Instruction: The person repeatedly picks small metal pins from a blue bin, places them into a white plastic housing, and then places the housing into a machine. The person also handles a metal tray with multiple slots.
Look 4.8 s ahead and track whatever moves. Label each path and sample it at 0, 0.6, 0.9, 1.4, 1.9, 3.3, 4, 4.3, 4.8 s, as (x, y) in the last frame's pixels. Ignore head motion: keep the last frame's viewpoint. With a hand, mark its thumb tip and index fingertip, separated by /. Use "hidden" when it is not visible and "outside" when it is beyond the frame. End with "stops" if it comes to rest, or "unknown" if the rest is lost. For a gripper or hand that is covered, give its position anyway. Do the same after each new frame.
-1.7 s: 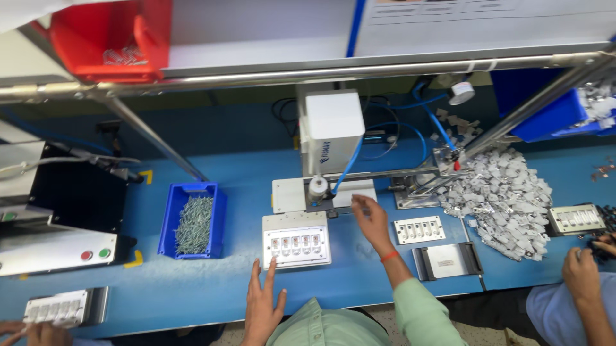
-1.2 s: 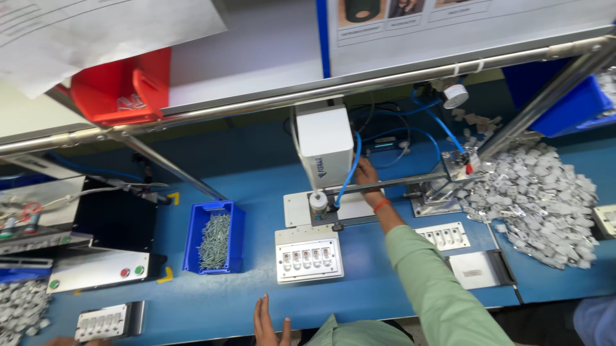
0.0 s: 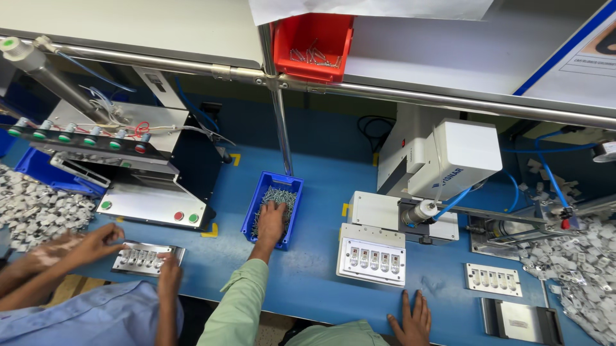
bunch of small metal pins: hidden hidden (269, 209) (268, 215) (270, 213) (273, 206) (264, 211) (271, 221) (333, 273)
left hand: (281, 217)/(284, 206) (278, 216)/(281, 205) (277, 211)/(276, 205) (265, 198)/(263, 208) (268, 202)/(277, 200) (284, 206)/(277, 203) (267, 205)/(271, 212) (273, 217)/(275, 231) (328, 262)/(327, 280)
right hand: (383, 308)/(404, 280) (381, 306)/(401, 279) (378, 305)/(400, 279) (376, 304)/(398, 278) (376, 303)/(398, 277) (378, 311)/(398, 283) (378, 309)/(398, 282) (379, 326)/(390, 300) (344, 268)/(339, 292)

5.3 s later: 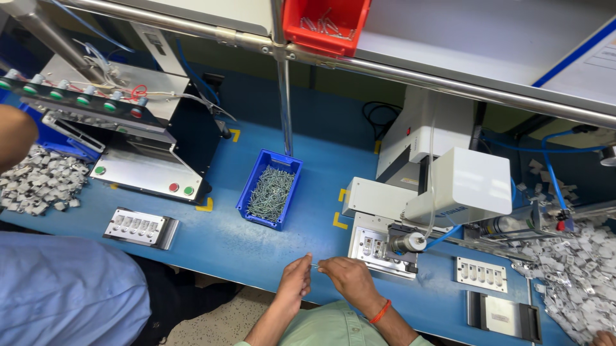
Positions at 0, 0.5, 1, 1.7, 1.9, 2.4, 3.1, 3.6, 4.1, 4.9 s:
bunch of small metal pins: (313, 266) (286, 271) (321, 272) (330, 286) (332, 287) (356, 283) (355, 290) (353, 290) (356, 277) (333, 261)
left hand: (309, 254)/(306, 269) (283, 262)/(283, 277) (317, 261)/(313, 276) (336, 271)/(341, 272) (337, 275)/(345, 275) (360, 282)/(369, 283) (363, 280)/(371, 277) (357, 285)/(365, 271) (354, 279)/(359, 258) (329, 257)/(333, 273)
right hand: (320, 272)/(322, 267) (309, 268)/(311, 257) (327, 276)/(326, 267) (431, 268)/(433, 262) (428, 257)/(430, 252) (419, 268)/(421, 261) (431, 259)/(433, 253) (434, 260)/(437, 257) (361, 282)/(358, 272) (378, 246)/(380, 240)

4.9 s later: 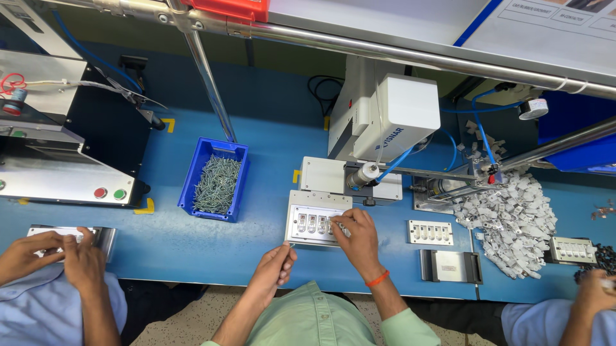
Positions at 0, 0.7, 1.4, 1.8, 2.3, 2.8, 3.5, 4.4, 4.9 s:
slotted metal tray with white housings: (320, 225) (320, 225) (320, 225) (320, 225) (320, 225) (320, 225) (320, 225) (315, 228) (207, 193)
bunch of small metal pins: (290, 248) (289, 251) (291, 255) (281, 261) (298, 247) (313, 220) (303, 220) hidden hidden
left hand: (286, 244)/(292, 260) (286, 249)/(295, 261) (298, 252)/(304, 246) (286, 265)/(294, 252) (294, 264)/(295, 224) (286, 245)/(266, 220) (268, 260)/(267, 249) (131, 270)/(125, 273) (178, 269)/(176, 275)
right hand: (332, 225)/(334, 219) (322, 224)/(323, 222) (321, 230)/(321, 224) (311, 222)/(313, 220) (298, 254)/(297, 247) (310, 221)/(309, 216) (304, 219)/(303, 215) (319, 245)/(311, 209) (205, 212)/(205, 179)

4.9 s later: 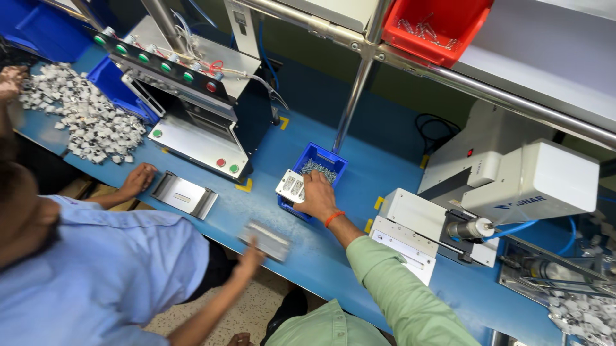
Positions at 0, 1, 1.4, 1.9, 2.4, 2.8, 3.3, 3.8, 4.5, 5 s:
slotted metal tray with white housings: (299, 189) hidden hidden (177, 192) stops
slotted metal tray: (267, 241) (329, 269) (512, 313) (537, 323) stops
slotted metal tray with white housings: outside outside outside outside (403, 265) (400, 264) (408, 266) stops
left hand: (249, 245)/(246, 250) (309, 211)/(312, 197) (314, 215)/(316, 204) (250, 204)/(251, 198) (238, 221)/(236, 214) (253, 231)/(248, 233) (263, 235)/(266, 233) (254, 203)/(257, 197) (322, 273)/(317, 273) (313, 200)/(313, 188)
right hand: (296, 206)/(304, 177) (353, 293)/(345, 271) (520, 345)/(526, 319) outside/(523, 341) (400, 286)/(407, 251) (392, 284)/(402, 244) (487, 227)/(496, 214) (475, 239)/(475, 232) (419, 310)/(423, 285) (419, 310)/(425, 284)

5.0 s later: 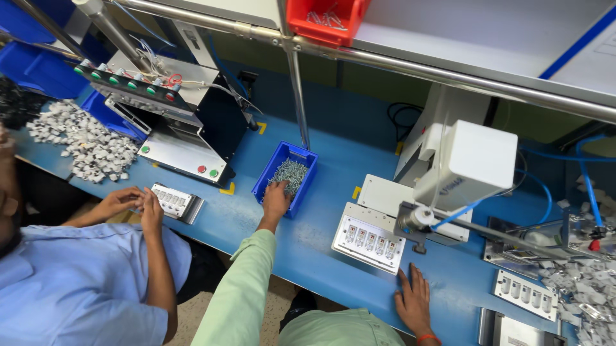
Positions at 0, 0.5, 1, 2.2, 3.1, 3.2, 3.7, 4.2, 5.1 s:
bunch of small metal pins: hidden (283, 188) (282, 188) (280, 182) (280, 188) (281, 188) (281, 179) (300, 205) (333, 250)
left hand: (289, 194)/(288, 182) (286, 188)/(284, 185) (285, 182)/(288, 174) (290, 179)/(287, 176) (280, 178)/(285, 177) (280, 179)/(285, 177) (280, 176)/(287, 177) (302, 206)/(308, 205) (335, 253)/(341, 258)
right hand: (396, 289)/(400, 264) (388, 288)/(397, 266) (385, 287)/(397, 269) (383, 284)/(400, 262) (384, 285)/(400, 262) (385, 285)/(400, 262) (383, 284)/(398, 264) (372, 309)/(383, 297) (338, 258)/(340, 246)

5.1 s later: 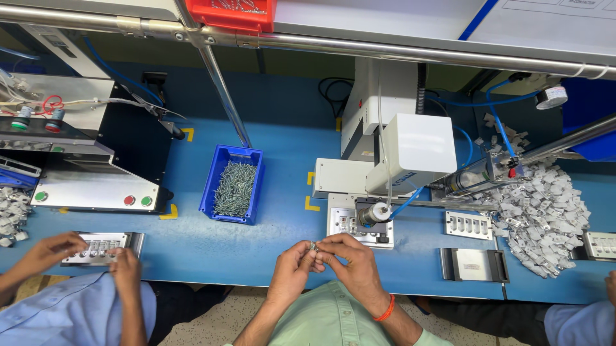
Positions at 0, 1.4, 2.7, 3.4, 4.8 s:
bunch of small metal pins: (314, 248) (314, 249) (325, 246) (329, 248) (323, 257)
right hand: (321, 255)/(320, 243) (323, 260)/(324, 253) (322, 246)/(330, 248) (341, 239)/(333, 242) (323, 258)/(323, 251)

